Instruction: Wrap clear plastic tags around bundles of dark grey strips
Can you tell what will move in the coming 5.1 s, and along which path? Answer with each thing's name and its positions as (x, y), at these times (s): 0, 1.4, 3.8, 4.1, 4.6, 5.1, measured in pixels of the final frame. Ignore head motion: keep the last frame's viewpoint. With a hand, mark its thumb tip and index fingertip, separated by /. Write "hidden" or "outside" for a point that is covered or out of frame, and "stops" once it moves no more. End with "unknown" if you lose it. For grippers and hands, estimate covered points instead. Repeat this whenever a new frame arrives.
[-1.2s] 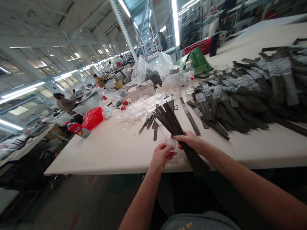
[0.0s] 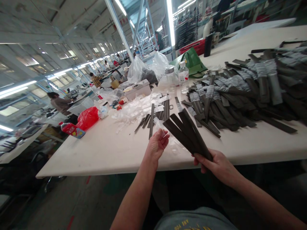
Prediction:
bundle of dark grey strips: (193, 142) (199, 145) (277, 68) (193, 146) (183, 139) (197, 145)
clear plastic tag: (163, 131) (173, 138) hidden hidden hidden hidden
clear plastic tag: (173, 144) (173, 144) (173, 144) (173, 144) (178, 157) (163, 134)
left hand: (161, 128)/(162, 131) (182, 137)/(184, 139) (178, 156)/(177, 153) (175, 157)/(177, 155) (176, 161)/(175, 155) (166, 139)/(166, 142)
right hand: (195, 154)/(196, 162) (196, 153)/(196, 155) (254, 83)/(253, 90) (186, 150)/(189, 156) (178, 150)/(182, 148) (195, 149)/(196, 156)

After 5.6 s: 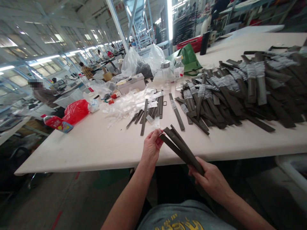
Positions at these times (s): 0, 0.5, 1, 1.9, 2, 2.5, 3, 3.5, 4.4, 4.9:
bundle of dark grey strips: (188, 156) (188, 156) (190, 159) (184, 152) (184, 153) (183, 152) (194, 151) outside (185, 141) (196, 148)
clear plastic tag: (157, 127) (158, 127) (163, 133) (175, 154) (173, 154) (171, 150) (167, 141) hidden hidden hidden
clear plastic tag: (155, 125) (155, 125) (155, 125) (155, 125) (155, 125) (155, 125) (155, 125) (166, 132) (176, 148) (163, 137)
left hand: (157, 129)/(159, 131) (158, 130)/(159, 132) (166, 138)/(167, 140) (160, 137)/(162, 134) (151, 131)/(153, 129) (155, 133)/(157, 133) (159, 135)/(158, 134) (176, 152)/(174, 141) (175, 164)/(174, 160) (172, 147)/(172, 152)
right hand: (189, 167)/(192, 171) (189, 165)/(190, 168) (184, 158)/(184, 167) (179, 158)/(180, 161) (178, 160)/(181, 164) (178, 159)/(180, 163) (194, 157)/(193, 160) (290, 69)/(273, 79) (180, 155)/(184, 154) (193, 154)/(192, 159)

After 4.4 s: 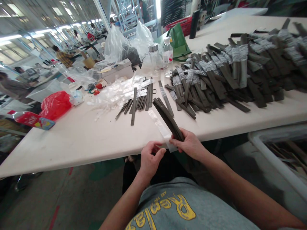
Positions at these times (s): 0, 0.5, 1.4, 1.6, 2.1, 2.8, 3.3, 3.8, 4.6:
bundle of dark grey strips: (174, 127) (184, 132) (184, 146) (184, 147) (185, 147) (184, 151) (185, 147) (187, 146) (180, 147)
clear plastic tag: (162, 131) (150, 121) (150, 117) (152, 116) (154, 118) (151, 119) (147, 120) (147, 122) (147, 124)
left hand: (165, 148)/(164, 145) (161, 133)/(162, 138) (158, 123)/(158, 126) (157, 123)/(158, 125) (158, 126)/(158, 129) (157, 129)/(156, 129) (153, 125)/(157, 128) (157, 126)/(160, 130) (155, 128)/(159, 129)
right hand: (169, 140)/(173, 138) (181, 138)/(180, 142) (189, 155)/(192, 160) (188, 156)/(191, 161) (188, 155)/(191, 160) (182, 156)/(180, 159) (184, 154)/(188, 161) (187, 153)/(190, 158) (177, 152)/(177, 155)

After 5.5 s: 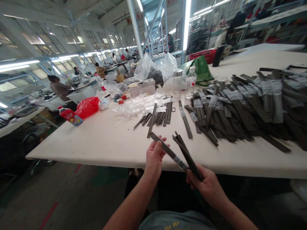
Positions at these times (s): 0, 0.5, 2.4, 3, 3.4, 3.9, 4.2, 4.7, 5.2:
bundle of dark grey strips: (191, 164) (187, 164) (223, 126) (222, 135) (224, 136) (225, 136) (208, 143) (183, 139) (184, 136)
clear plastic tag: hidden hidden hidden (161, 108) (162, 107) (165, 113) (172, 134) (179, 150) (181, 151)
left hand: (162, 143)/(163, 140) (155, 142)/(156, 141) (138, 134)/(139, 131) (133, 122)/(132, 123) (163, 110)/(163, 107) (173, 118)/(173, 118) (175, 145)/(178, 145) (174, 158)/(174, 151) (185, 156)/(184, 159)
right hand: (186, 170)/(188, 176) (183, 170)/(182, 173) (214, 131)/(212, 137) (213, 136)/(210, 141) (214, 138)/(211, 142) (215, 135)/(211, 139) (198, 138)/(195, 142) (176, 148)/(176, 143) (181, 143)/(179, 140)

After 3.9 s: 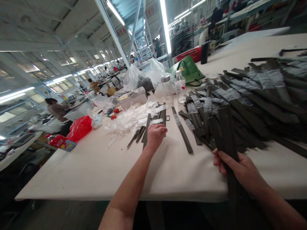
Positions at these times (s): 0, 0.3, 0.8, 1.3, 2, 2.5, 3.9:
bundle of dark grey strips: (229, 150) (211, 162) (180, 159) (180, 156) (199, 189) (195, 190) (192, 189)
clear plastic tag: (157, 127) (165, 156) (176, 177) (179, 177) (159, 158) (162, 163) (178, 180)
left hand: (167, 130)/(167, 131) (171, 169)/(175, 170) (172, 189)/(171, 179) (185, 185)/(186, 188) (162, 161)/(165, 162) stops
right hand: (217, 151)/(214, 154) (198, 158)/(195, 160) (173, 173)/(173, 164) (178, 167)/(175, 161) (202, 202)/(204, 207) (194, 201)/(194, 207) (187, 194)/(191, 203)

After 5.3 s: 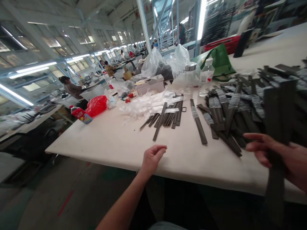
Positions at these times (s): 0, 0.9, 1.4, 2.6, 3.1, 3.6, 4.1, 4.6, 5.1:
bundle of dark grey strips: hidden (233, 149) (207, 143) (218, 171) (219, 180) (220, 181) (220, 181) (214, 178) (215, 177)
clear plastic tag: (171, 111) (179, 113) (178, 133) (177, 141) (177, 143) (176, 143) (176, 142) (177, 142) (177, 139)
left hand: (165, 149)/(167, 148) (177, 116)/(178, 116) (181, 144)/(189, 142) (181, 141)/(182, 145) (178, 142)/(181, 143) (181, 141)/(182, 150) (183, 143)/(185, 148) stops

